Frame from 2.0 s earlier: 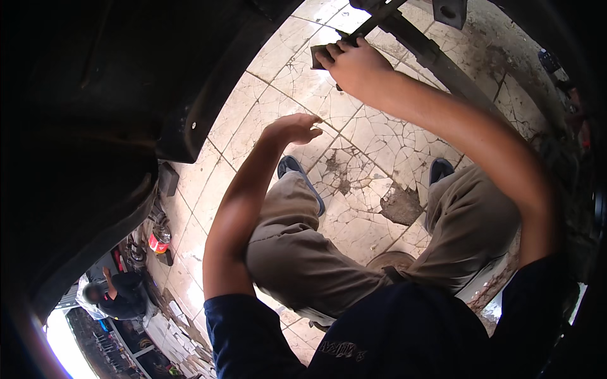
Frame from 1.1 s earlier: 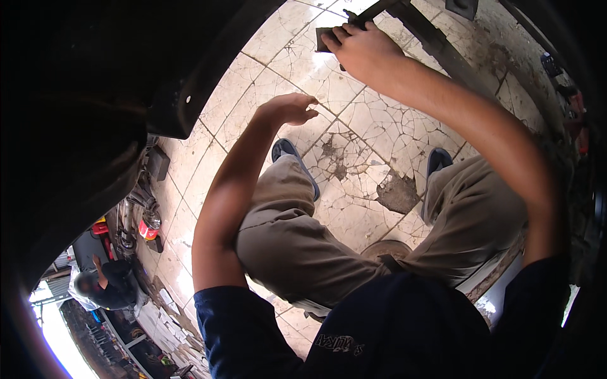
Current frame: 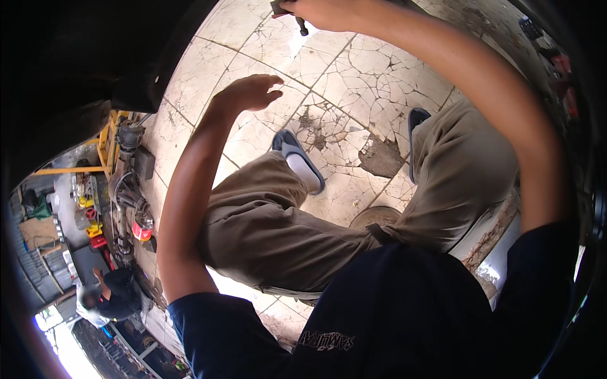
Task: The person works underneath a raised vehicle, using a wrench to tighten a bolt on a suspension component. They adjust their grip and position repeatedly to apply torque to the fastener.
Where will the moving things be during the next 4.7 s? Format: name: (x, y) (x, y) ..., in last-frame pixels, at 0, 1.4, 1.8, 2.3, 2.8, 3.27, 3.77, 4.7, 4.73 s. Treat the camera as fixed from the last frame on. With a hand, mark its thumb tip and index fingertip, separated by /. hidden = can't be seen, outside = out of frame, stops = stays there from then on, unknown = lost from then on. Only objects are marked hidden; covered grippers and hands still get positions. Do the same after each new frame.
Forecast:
left hand: (278, 93)/(277, 82) (304, 33)/(316, 30) (304, 34)/(318, 29) (298, 44)/(309, 36) (307, 49)/(309, 29) (296, 51)/(301, 27) (306, 42)/(307, 23) (308, 45)/(309, 33) (308, 44)/(310, 33)

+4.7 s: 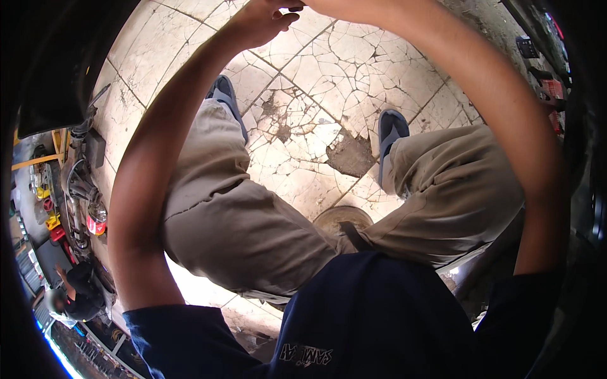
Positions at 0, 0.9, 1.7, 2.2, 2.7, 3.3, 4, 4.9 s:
long dark bolt: (295, 9) hidden hidden outside outside outside outside outside
left hand: (295, 19)/(300, 6) (297, 9)/outside (283, 15)/outside (294, 18)/(304, 6) (295, 20)/(293, 5) (297, 16)/(298, 7) (290, 17)/(297, 11) (286, 16)/(289, 7)

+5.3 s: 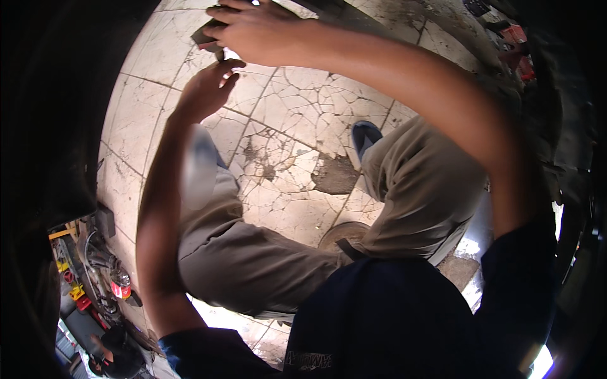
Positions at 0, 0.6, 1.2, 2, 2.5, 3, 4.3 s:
dark metal bracket plate: (203, 37) (208, 33) (200, 43) (203, 39) (196, 50) stops
right hand: (230, 56)/(212, 33) (237, 59)/(213, 27) (226, 63)/(211, 31) (230, 63)/(211, 29) (225, 67)/(204, 34) (226, 66)/(202, 40) (228, 66)/(210, 34)

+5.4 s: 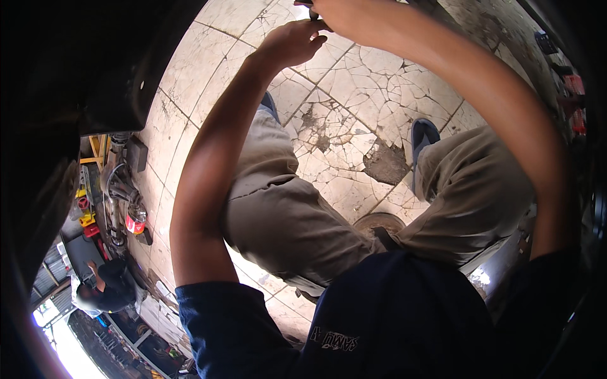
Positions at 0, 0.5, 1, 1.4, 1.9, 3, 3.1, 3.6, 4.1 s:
right hand: (330, 23)/outside (327, 20)/outside (328, 19)/outside (324, 25)/outside (328, 32)/outside (322, 15)/outside stops

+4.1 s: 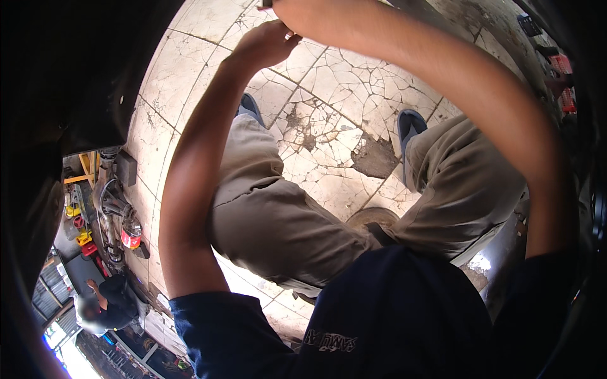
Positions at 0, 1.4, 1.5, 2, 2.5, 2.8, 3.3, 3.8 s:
dark metal bracket plate: (267, 4) (262, 1) outside (263, 1) (263, 3) outside outside outside
right hand: (295, 15)/outside (295, 19)/(292, 7) (297, 15)/(295, 3) (292, 19)/(295, 11) (295, 18)/(299, 9) (304, 18)/(305, 7) (299, 15)/(300, 3) outside

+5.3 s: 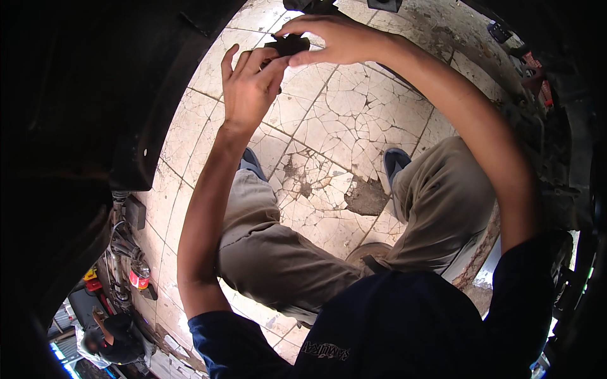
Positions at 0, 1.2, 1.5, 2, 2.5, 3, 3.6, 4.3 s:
dark metal bracket plate: (287, 45) (263, 65) (262, 63) (259, 70) (265, 62) stops
long dark bolt: (275, 76) (274, 85) (275, 83) (270, 89) (275, 82) (275, 84) (277, 78) (277, 76)
left hand: (281, 67)/(288, 60) (279, 87)/(275, 85) (281, 87)/(275, 86) (282, 92)/(277, 86) (286, 80)/(285, 85) (284, 83)/(283, 87) stops
right hand: (296, 62)/(285, 33) (290, 73)/(261, 59) (289, 71)/(260, 55) (275, 88)/(252, 68) (279, 75)/(256, 60) (285, 78)/(261, 63) (282, 83)/(262, 64) (290, 85)/(268, 58)

